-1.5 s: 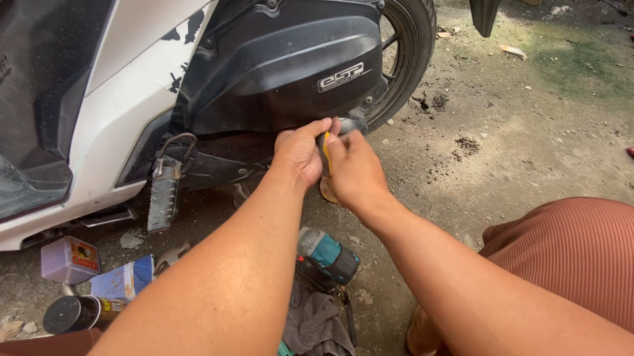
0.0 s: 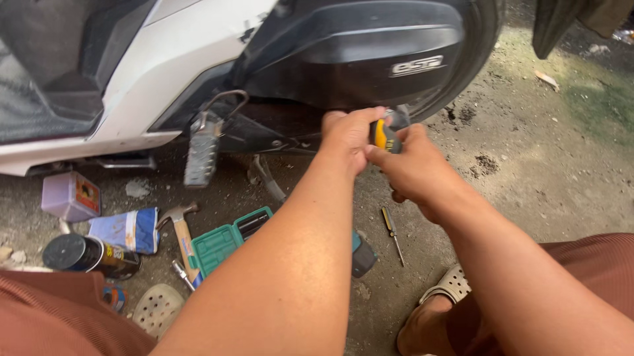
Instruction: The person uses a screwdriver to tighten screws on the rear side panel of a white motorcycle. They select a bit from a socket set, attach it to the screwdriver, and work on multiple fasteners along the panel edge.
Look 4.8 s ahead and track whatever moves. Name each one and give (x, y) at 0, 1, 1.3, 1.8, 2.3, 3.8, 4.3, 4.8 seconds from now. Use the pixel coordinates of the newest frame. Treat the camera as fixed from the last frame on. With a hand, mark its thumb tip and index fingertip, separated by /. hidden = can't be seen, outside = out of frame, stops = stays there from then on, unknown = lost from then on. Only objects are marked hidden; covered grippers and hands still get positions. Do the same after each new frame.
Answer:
yellow and black screwdriver: (383, 134) (385, 131) (387, 135) (384, 138) (391, 135) (420, 230) (410, 282) (369, 268)
left hand: (380, 110)/(375, 111) (386, 108)/(387, 109) (378, 106)/(377, 108) (382, 104)/(380, 106) (381, 106)/(376, 106) (331, 180)/(333, 174) (327, 229)/(331, 217) (307, 251)/(310, 251)
right hand: (370, 149)/(391, 145) (390, 123)/(382, 140) (404, 127)/(379, 142) (390, 123)/(388, 128) (403, 118)/(390, 129) (416, 214)/(403, 224) (408, 266)/(382, 273) (362, 268)/(356, 262)

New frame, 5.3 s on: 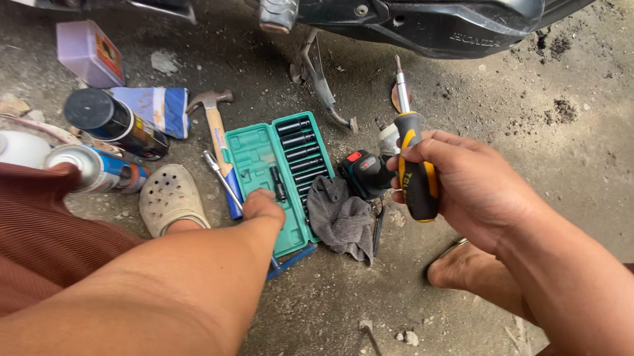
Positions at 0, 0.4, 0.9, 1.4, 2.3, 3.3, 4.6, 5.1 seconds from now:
yellow and black screwdriver: (412, 146) (406, 151) (391, 159) (420, 189) (558, 253) (533, 289) (515, 260) (482, 188)
small dark screw: hidden hidden (277, 182) (307, 164) (445, 78) (479, 119) (606, 96) (537, 29)
left hand: (271, 203)/(270, 196) (278, 201)/(272, 197) (281, 186)/(282, 185) (346, 96)/(346, 99) (443, 58)/(444, 59) (491, 95)/(482, 91) outside outside
right hand: (412, 149)/(400, 151) (405, 154)/(397, 159) (391, 160)/(380, 160) (421, 172)/(402, 181) (529, 281)/(519, 232) (517, 276)/(531, 184) (532, 227)/(575, 101) (477, 138)/(521, 40)

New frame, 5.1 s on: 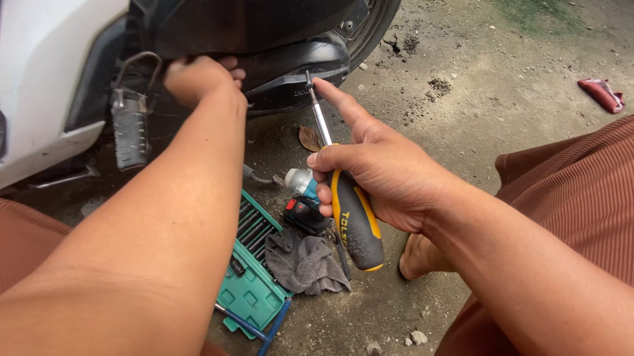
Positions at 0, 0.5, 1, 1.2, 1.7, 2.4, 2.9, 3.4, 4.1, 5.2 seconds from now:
yellow and black screwdriver: (342, 188) (336, 194) (340, 198) (345, 194) (313, 137) (282, 102) (282, 96) (279, 95) (273, 90) (257, 87)
small dark screw: (308, 77) (295, 95) (299, 102) (306, 99) (268, 67) hidden hidden hidden hidden hidden
left hand: (201, 62)/(200, 46) (205, 61)/(206, 57) (207, 57)/(208, 50) (206, 57)/(213, 48) (210, 53)/(216, 52) (216, 51)/(227, 57) (219, 52)/(231, 56) (216, 50)/(228, 52) (211, 40)/(217, 45) (230, 47)/(240, 47)
right hand: (309, 162)/(314, 80) (305, 174)/(306, 99) (313, 180)/(311, 108) (316, 177)/(316, 102) (284, 124)/(272, 64) (249, 83)/(236, 52) (244, 73)/(244, 75) (243, 69)/(243, 75) (232, 59)/(232, 70) (223, 32)/(231, 54)

